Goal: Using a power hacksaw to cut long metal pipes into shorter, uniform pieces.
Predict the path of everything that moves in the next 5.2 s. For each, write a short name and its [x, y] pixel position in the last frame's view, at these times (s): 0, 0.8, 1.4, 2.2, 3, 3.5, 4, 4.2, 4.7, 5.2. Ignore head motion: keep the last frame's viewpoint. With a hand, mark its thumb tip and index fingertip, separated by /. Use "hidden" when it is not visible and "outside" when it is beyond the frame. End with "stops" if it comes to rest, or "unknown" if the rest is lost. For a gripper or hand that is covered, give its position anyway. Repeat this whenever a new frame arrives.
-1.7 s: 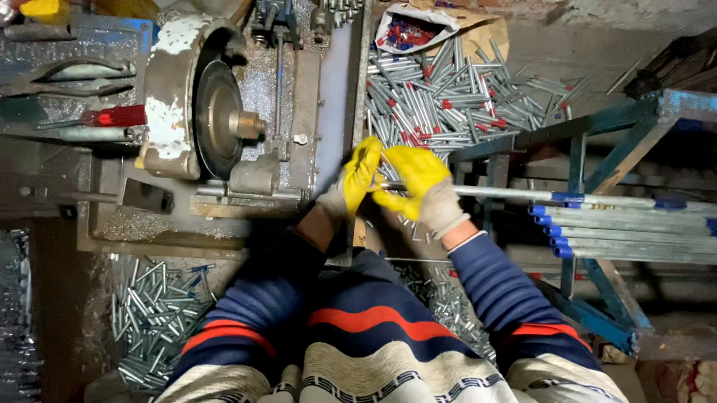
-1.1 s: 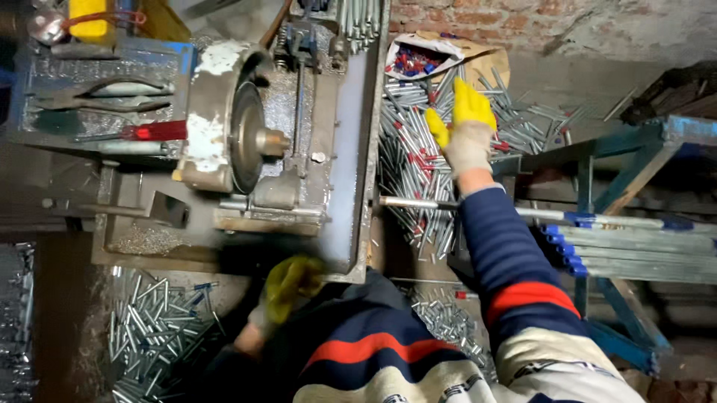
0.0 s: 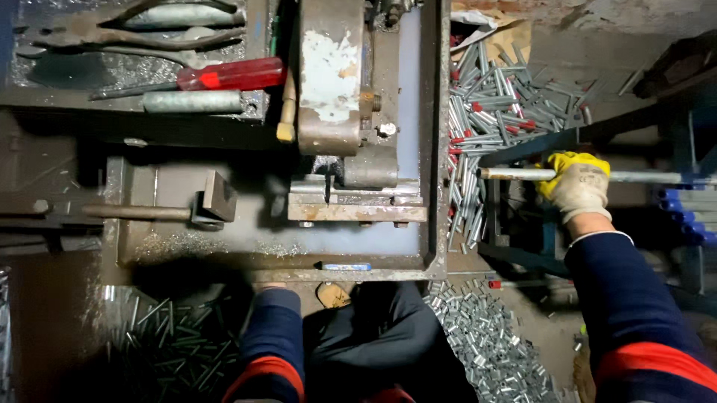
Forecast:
long metal pipe with blue bands: [599, 176] [595, 186] [573, 194] [507, 196] [494, 188] [505, 177] [512, 182] [504, 181] [502, 179] [522, 179]
left hand: [277, 295]/[289, 284] [347, 290]/[348, 283] [478, 214]/[468, 166] [443, 203]/[431, 194] [433, 188]/[427, 191] [428, 178]/[420, 182] [439, 184]/[430, 187] [449, 184]/[434, 185] [440, 178]/[434, 180] [476, 213]/[460, 192]
right hand: [543, 180]/[549, 174] [547, 196]/[557, 186] [484, 208]/[483, 177] [536, 208]/[543, 199] [541, 201]/[552, 195] [525, 185]/[539, 174] [532, 191]/[539, 187] [533, 192]/[541, 184] [528, 188]/[545, 180] [480, 194]/[496, 193]

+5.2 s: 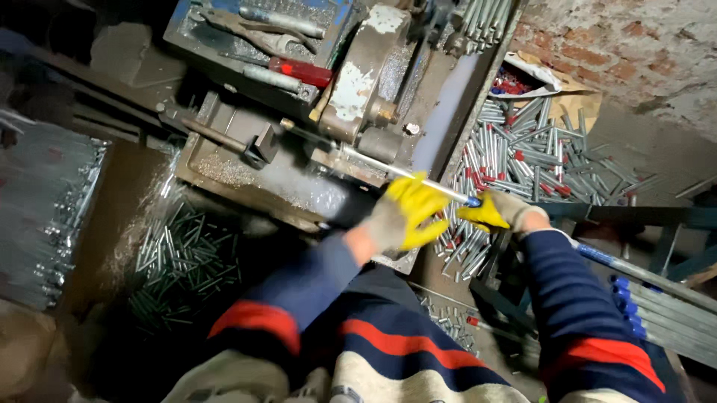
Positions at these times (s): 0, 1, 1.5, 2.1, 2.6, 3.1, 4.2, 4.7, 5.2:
long metal pipe with blue bands: [499, 213] [470, 186] [475, 187] [449, 215] [479, 221] [486, 224] [509, 224] [501, 222] [492, 217]
left hand: [447, 223]/[440, 202] [309, 226]/[310, 222] [302, 234]/[300, 232] [300, 229]/[297, 230] [416, 261]/[412, 256] [425, 204]/[408, 201] [433, 198]/[422, 190] [432, 202]/[425, 194] [428, 192]/[422, 197]
right hand: [465, 215]/[480, 220] [454, 191]/[463, 197] [462, 192]/[478, 190] [438, 216]/[450, 211] [519, 236]/[512, 251] [512, 238]/[512, 236] [571, 256]/[585, 256] [528, 246]/[538, 243] [519, 240]/[535, 237]

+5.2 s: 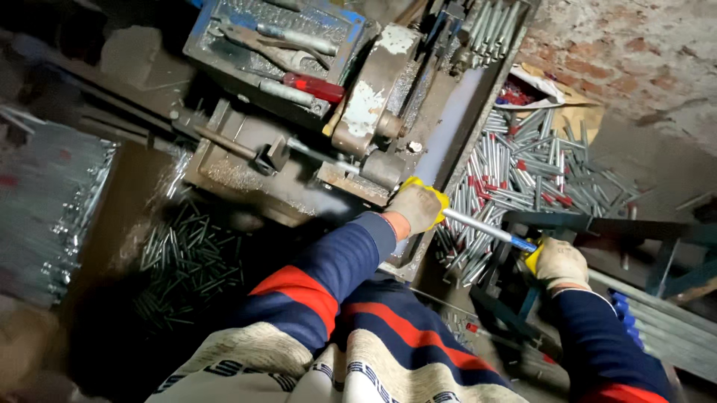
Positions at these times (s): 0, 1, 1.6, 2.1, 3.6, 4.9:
long metal pipe with blue bands: [500, 235] [503, 230] [498, 234] [519, 232] [504, 234] [506, 226]
right hand: [525, 257]/[541, 254] [521, 246]/[540, 244] [523, 258]/[537, 256] [543, 255]/[554, 253] [519, 249]/[528, 240] [523, 241]/[532, 237]

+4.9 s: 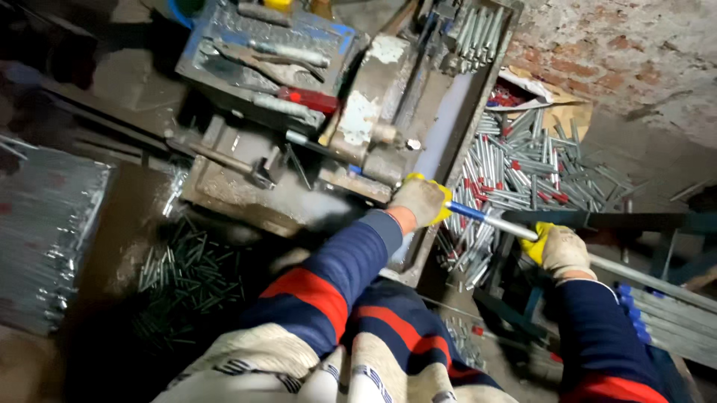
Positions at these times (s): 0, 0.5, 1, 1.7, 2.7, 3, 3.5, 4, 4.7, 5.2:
long metal pipe with blue bands: [510, 227] [524, 243] [507, 235] [512, 232] [512, 233] [520, 229] [527, 248] [508, 233] [509, 227] [506, 247]
left hand: [449, 206]/[440, 206] [449, 223]/[434, 215] [445, 217]/[436, 214] [442, 208]/[436, 208] [441, 209]/[436, 209] [446, 205]/[439, 207] [448, 222]/[432, 216] [444, 216]/[436, 213] [444, 206]/[436, 204] [439, 223]/[427, 216]
right hand: [527, 242]/[536, 237] [562, 272]/[571, 262] [523, 254]/[535, 250] [529, 242]/[537, 240] [531, 237]/[539, 244] [534, 244]/[542, 236] [571, 275]/[578, 264] [533, 253]/[538, 250] [530, 239]/[539, 238] [521, 257]/[534, 257]

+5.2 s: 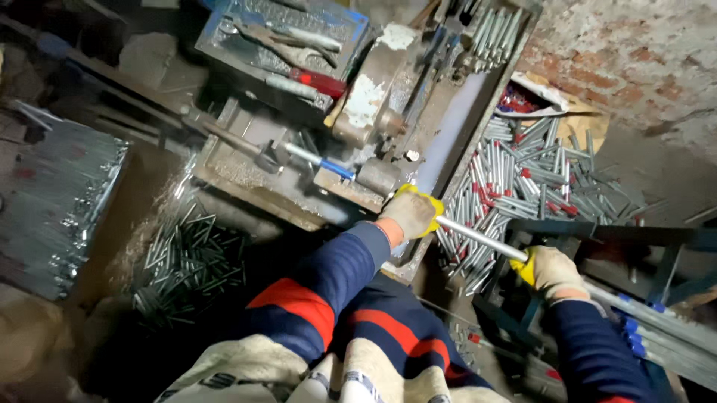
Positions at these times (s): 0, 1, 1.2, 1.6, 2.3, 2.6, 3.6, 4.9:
long metal pipe with blue bands: [501, 247] [523, 247] [520, 247] [503, 236] [508, 230] [521, 236] [513, 227] [502, 231]
left hand: [436, 218]/[425, 210] [438, 207]/[429, 209] [440, 216]/[432, 208] [442, 213]/[432, 205] [442, 205]/[435, 202] [441, 204]/[433, 201] [448, 199]/[436, 199] [440, 207]/[434, 204]
right hand: [515, 259]/[528, 261] [573, 282]/[589, 272] [555, 280]/[570, 265] [532, 254]/[533, 253] [528, 245]/[532, 245] [517, 246]/[544, 245] [530, 244]/[539, 241] [531, 248]/[529, 248]

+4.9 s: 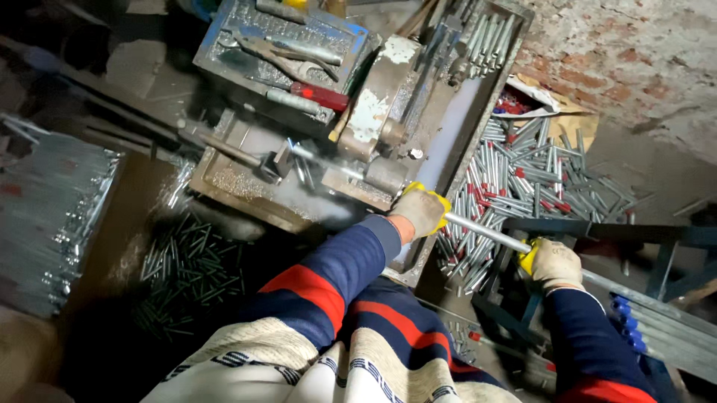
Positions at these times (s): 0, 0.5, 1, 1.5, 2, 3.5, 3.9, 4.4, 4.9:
long metal pipe with blue bands: [504, 240] [506, 238] [503, 243] [506, 240] [526, 242] [518, 240] [502, 248] [507, 238] [529, 241]
right hand: [534, 255]/[532, 255] [527, 245]/[534, 251] [516, 259]/[530, 259] [532, 255]/[534, 253] [565, 273]/[573, 262] [518, 251]/[544, 251] [521, 269]/[534, 265] [530, 258]/[536, 255] [579, 276]/[587, 270]

